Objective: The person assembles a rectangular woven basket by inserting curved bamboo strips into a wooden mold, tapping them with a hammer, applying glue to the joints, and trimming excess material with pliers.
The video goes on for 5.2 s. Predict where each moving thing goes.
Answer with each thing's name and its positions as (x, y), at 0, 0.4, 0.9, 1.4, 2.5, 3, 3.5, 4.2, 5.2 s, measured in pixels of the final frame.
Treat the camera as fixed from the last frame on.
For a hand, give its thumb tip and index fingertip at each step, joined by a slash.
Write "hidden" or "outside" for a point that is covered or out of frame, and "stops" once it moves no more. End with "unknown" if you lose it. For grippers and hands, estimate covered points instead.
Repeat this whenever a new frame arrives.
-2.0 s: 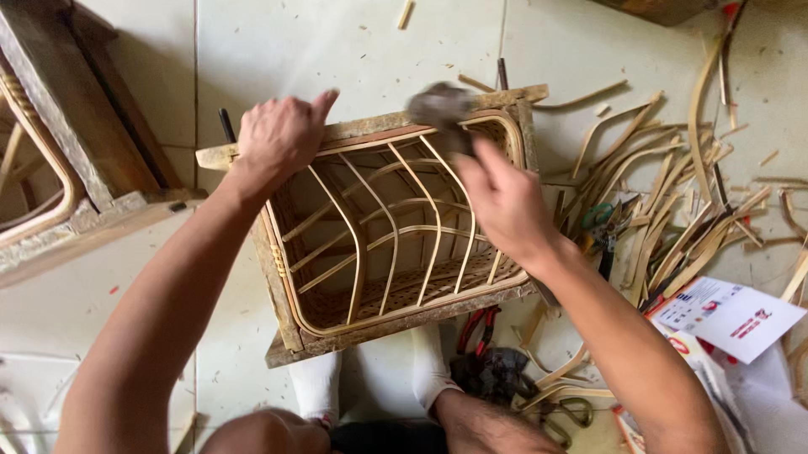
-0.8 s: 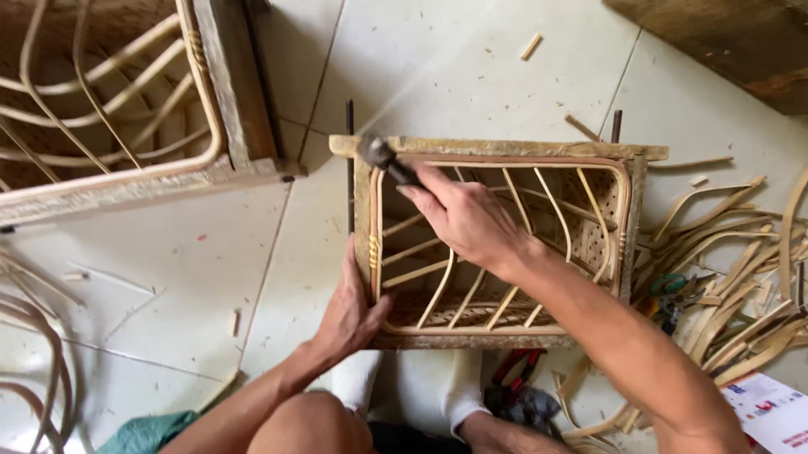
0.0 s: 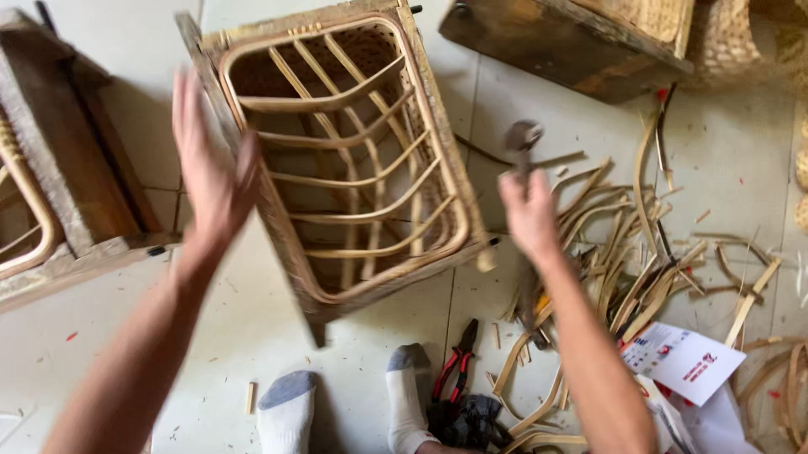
wooden mold with woven basket and bamboo ribs: (341, 158) (344, 172) (353, 176) (350, 181) (358, 167) (361, 168) (363, 197) (352, 197) (352, 197)
dark metal hammer: (528, 214) (490, 294) (492, 308) (493, 339) (304, 300) (309, 219) (332, 150) (422, 111) (422, 99)
left hand: (255, 127)/(196, 69) (267, 264)/(247, 230) (272, 285)/(254, 251) (271, 286)/(247, 253) (206, 295)/(232, 273) (273, 291)/(239, 262) (287, 285)/(247, 246) (305, 307)/(258, 250) (277, 107)/(220, 47)
right hand: (504, 181)/(509, 190) (474, 262)/(472, 260) (477, 280)/(469, 279) (480, 323)/(479, 308) (281, 320)/(266, 282) (281, 222)/(273, 193) (294, 128)/(292, 121) (395, 76)/(385, 69) (397, 73)/(388, 65)

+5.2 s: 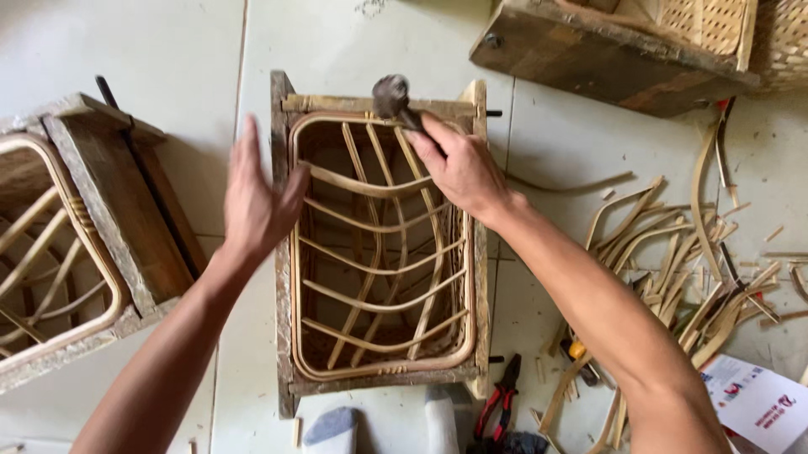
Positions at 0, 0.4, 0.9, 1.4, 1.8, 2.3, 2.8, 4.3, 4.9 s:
wooden mold with woven basket and bamboo ribs: (381, 242) (371, 243) (377, 244) (371, 231) (372, 222) (371, 236) (371, 236) (375, 257) (383, 250)
dark metal hammer: (448, 158) (448, 150) (502, 152) (531, 197) (524, 276) (524, 421) (432, 443) (323, 206) (563, 383)
left hand: (300, 172)/(242, 121) (280, 144)/(265, 127) (295, 128)/(259, 79) (406, 46)/(370, 88) (404, 47)/(369, 84) (331, 283)/(347, 273) (270, 410)/(241, 372) (350, 413)/(336, 382) (358, 411)/(343, 383)
right hand: (420, 135)/(411, 123) (426, 131)/(416, 125) (480, 119)/(468, 103) (518, 160)/(507, 147) (510, 249)/(503, 225) (505, 421)/(509, 388) outside/(389, 418) (287, 214)/(296, 215) (539, 373)/(560, 350)

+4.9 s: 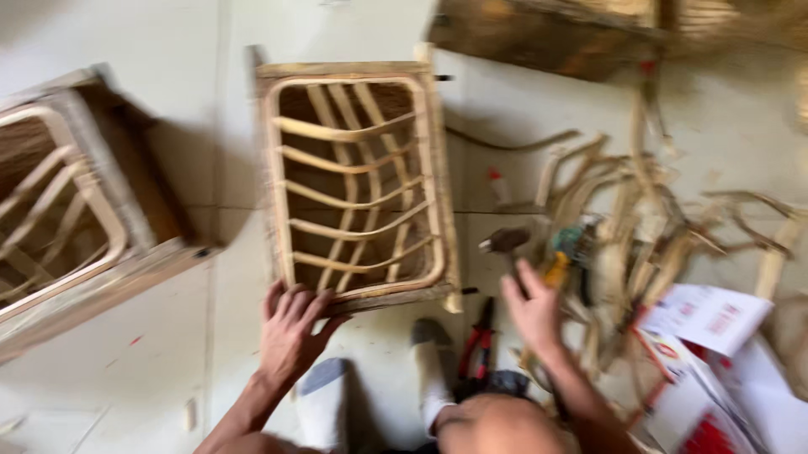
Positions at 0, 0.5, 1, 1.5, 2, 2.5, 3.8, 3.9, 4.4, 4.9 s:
wooden mold with woven basket and bamboo ribs: (356, 187) (345, 183) (332, 188) (338, 197) (331, 220) (349, 223) (345, 227) (343, 226) (341, 228) (337, 234)
dark metal hammer: (524, 290) (494, 304) (476, 306) stops
small glue bottle with red cap: (497, 187) (497, 187) (485, 195) (504, 156) (359, 125) (324, 120) (353, 118) (367, 112) (401, 109) (416, 115)
left hand: (344, 318)/(328, 290) (339, 319)/(326, 281) (328, 319)/(317, 280) (333, 331)/(316, 291) (236, 167)/(209, 154) (248, 146)/(218, 142) stops
right hand: (500, 277)/(516, 257) (479, 296)/(491, 279) (484, 198)/(503, 193) (490, 166)/(493, 156) (350, 136)/(355, 102) (314, 127)/(306, 98) (343, 117)/(337, 93) (355, 116)/(348, 90) (389, 112)/(386, 86) (406, 120)/(407, 93)

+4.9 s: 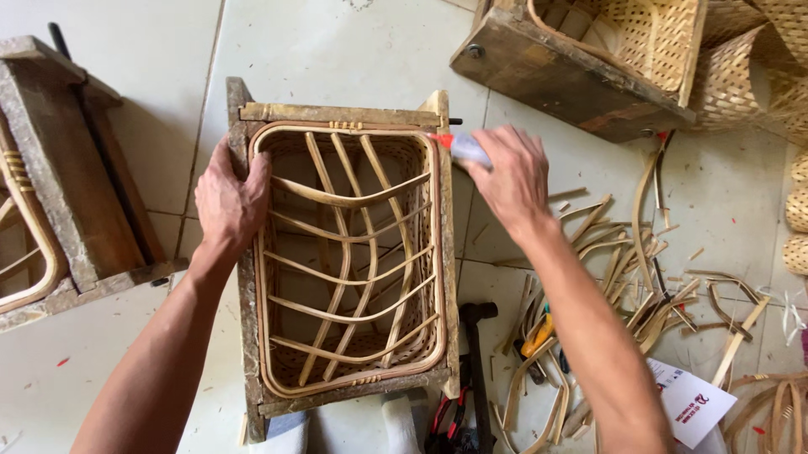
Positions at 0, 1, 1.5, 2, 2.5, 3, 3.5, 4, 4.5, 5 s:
wooden mold with woven basket and bamboo ribs: (347, 259) (353, 247) (351, 252) (352, 246) (348, 238) (345, 226) (348, 221) (358, 233) stops
small glue bottle with red cap: (466, 149) (461, 213) (456, 213) (460, 250) (462, 296) (467, 337) (464, 366) (479, 370) (477, 382) (448, 385)
left hand: (262, 155)/(233, 140) (269, 152)/(238, 131) (269, 153)/(230, 123) (272, 149)/(229, 116) (270, 142)/(224, 110) (265, 134)/(222, 100) (254, 167)/(235, 151) (298, 380)/(261, 329) (298, 385)/(261, 335) (297, 388)/(258, 339)
right hand: (463, 167)/(474, 139) (462, 215)/(456, 220) (457, 215)/(454, 228) (463, 251)/(458, 260) (465, 299)/(463, 309) (471, 341)/(467, 350) (466, 372)/(463, 380) (480, 385)/(488, 353) (480, 395)/(484, 365) (455, 398)/(456, 370)

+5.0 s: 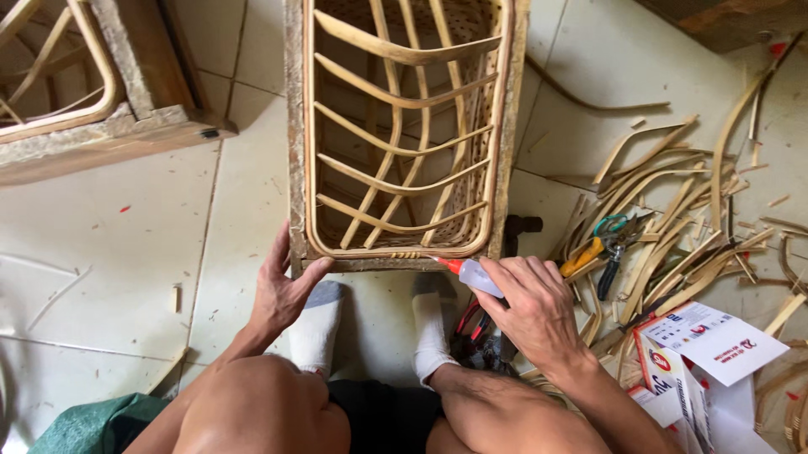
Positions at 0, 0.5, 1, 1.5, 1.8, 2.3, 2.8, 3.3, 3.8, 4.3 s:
small glue bottle with red cap: (476, 275) (438, 273) (401, 276) (379, 283) (374, 243) (302, 206) (309, 120) (307, 113) (302, 47) outside
left hand: (327, 265)/(293, 217) (326, 268)/(290, 222) (311, 265)/(288, 227) (299, 265)/(284, 231) (302, 265)/(286, 230) (317, 269)/(287, 229) stops
right hand: (481, 289)/(486, 260) (445, 287)/(446, 259) (411, 287)/(409, 260) (387, 294)/(385, 268) (387, 249)/(376, 224) (319, 193)/(293, 180) (317, 98)/(305, 95) (309, 76)/(302, 75) (300, 6)/(294, 5) outside

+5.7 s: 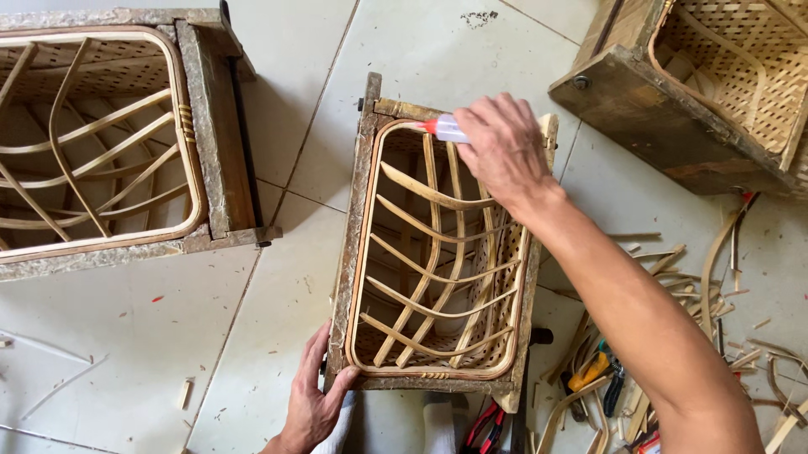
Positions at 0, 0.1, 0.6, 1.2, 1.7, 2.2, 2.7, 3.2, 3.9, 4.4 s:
wooden mold with woven basket and bamboo ribs: (442, 248) (443, 248) (442, 246) (444, 250) (437, 250) (421, 254) (420, 250) (419, 251) (429, 239) (434, 228)
small glue bottle with red cap: (449, 129) (466, 131) (506, 141) (539, 153) (551, 158) (573, 184) (565, 233) (553, 235) (546, 312) (541, 315)
left hand: (353, 368)/(329, 323) (353, 368)/(329, 323) (357, 364)/(331, 319) (357, 361)/(336, 319) (350, 359)/(331, 319) (341, 362)/(321, 322) (339, 363)/(319, 324) (338, 363)/(318, 325) (345, 351)/(331, 315) (349, 346)/(333, 308)
right hand: (463, 140)/(465, 121) (471, 141)/(475, 124) (509, 156)/(515, 132) (544, 166)/(554, 143) (552, 169)/(564, 148) (571, 196)/(587, 175) (567, 236)/(557, 236) (563, 239)/(545, 247) (555, 311)/(536, 310) (550, 321)/(532, 325)

